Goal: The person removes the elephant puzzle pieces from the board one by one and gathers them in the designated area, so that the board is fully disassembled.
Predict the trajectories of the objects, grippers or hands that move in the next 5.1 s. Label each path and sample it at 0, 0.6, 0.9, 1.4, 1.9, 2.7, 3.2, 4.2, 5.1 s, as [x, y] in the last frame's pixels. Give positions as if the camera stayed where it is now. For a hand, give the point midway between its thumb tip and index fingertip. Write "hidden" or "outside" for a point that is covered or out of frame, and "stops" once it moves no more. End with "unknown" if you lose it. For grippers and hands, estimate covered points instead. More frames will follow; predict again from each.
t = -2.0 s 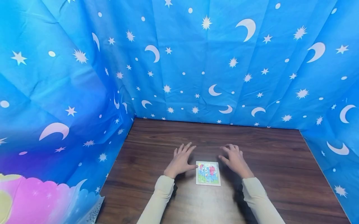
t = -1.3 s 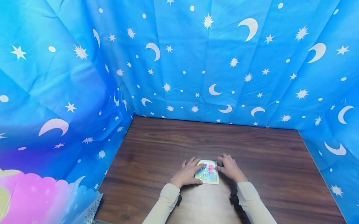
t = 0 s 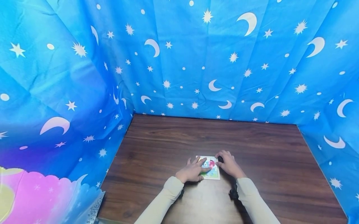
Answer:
white and pink corner puzzle piece: [213, 162] [214, 161] [216, 160] [237, 159] [245, 162] stops
right hand: [218, 160] [218, 161] [221, 159] [242, 160] [250, 160] [219, 159] [213, 161] stops

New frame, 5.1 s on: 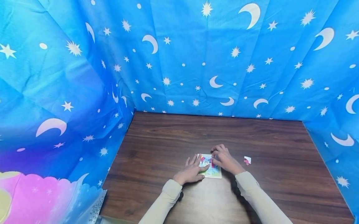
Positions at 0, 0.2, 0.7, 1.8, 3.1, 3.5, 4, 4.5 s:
pale blue sky edge puzzle piece: [209, 158] [209, 158] [214, 158] [234, 157] stops
yellow and red corner puzzle piece: [203, 159] [203, 159] [203, 159] [203, 159] [203, 159] [203, 159] [203, 159] [212, 156]
right hand: [214, 159] [215, 159] [221, 158] [241, 157] [209, 160] [207, 161] [207, 160] [217, 157]

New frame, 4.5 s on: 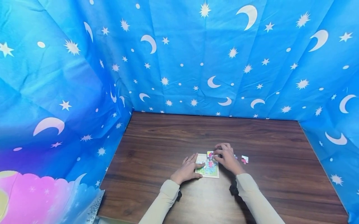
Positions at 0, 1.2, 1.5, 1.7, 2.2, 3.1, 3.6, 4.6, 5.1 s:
yellow and red corner puzzle piece: [210, 155] [221, 157] stops
pink and blue edge puzzle piece: [213, 165] [213, 165] [213, 165] [213, 165] [213, 165] [213, 165] [215, 166] [244, 170] [246, 171]
right hand: [215, 156] [221, 160] [217, 165] [217, 166] [218, 166] [218, 164] [220, 164] [251, 168] [251, 169]

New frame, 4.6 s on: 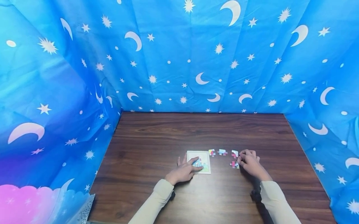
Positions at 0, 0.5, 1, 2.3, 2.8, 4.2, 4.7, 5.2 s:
light blue centre puzzle piece: [199, 162] [199, 162] [199, 162] [199, 163] [199, 162] [223, 163] stops
left hand: [201, 170] [200, 170] [201, 170] [198, 166] [197, 165] stops
right hand: [241, 161] [241, 162] [235, 160] [203, 164] [203, 164] [228, 165] [225, 163] [208, 162]

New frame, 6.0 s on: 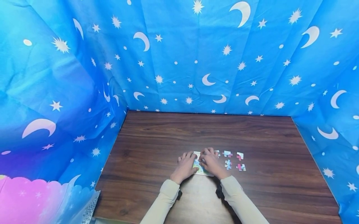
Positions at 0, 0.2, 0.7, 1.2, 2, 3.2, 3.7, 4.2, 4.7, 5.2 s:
blue and green edge puzzle piece: [197, 162] [198, 162] [202, 162] [217, 163] stops
green and blue corner puzzle piece: [209, 169] [209, 169] [209, 169] [209, 169] [209, 169] [209, 169] [210, 167] [223, 168] [236, 172] [244, 178]
right hand: [202, 163] [202, 162] [209, 160] [223, 163] [217, 166] [212, 169] [215, 168] [227, 169] [240, 172] [248, 177]

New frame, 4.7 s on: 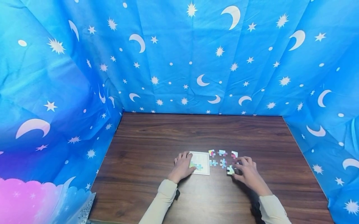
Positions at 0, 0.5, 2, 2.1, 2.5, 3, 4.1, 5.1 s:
green and blue corner puzzle piece: [231, 170] [239, 175] [239, 176] [239, 176] [239, 176] [239, 176] [239, 176] hidden
green grass edge puzzle piece: [199, 167] [199, 167] [199, 167] [199, 167] [199, 166] [199, 166] [199, 166] [220, 172]
right hand: [235, 170] [243, 175] [214, 164] [210, 164] [203, 165] [202, 167] [202, 166] [225, 171]

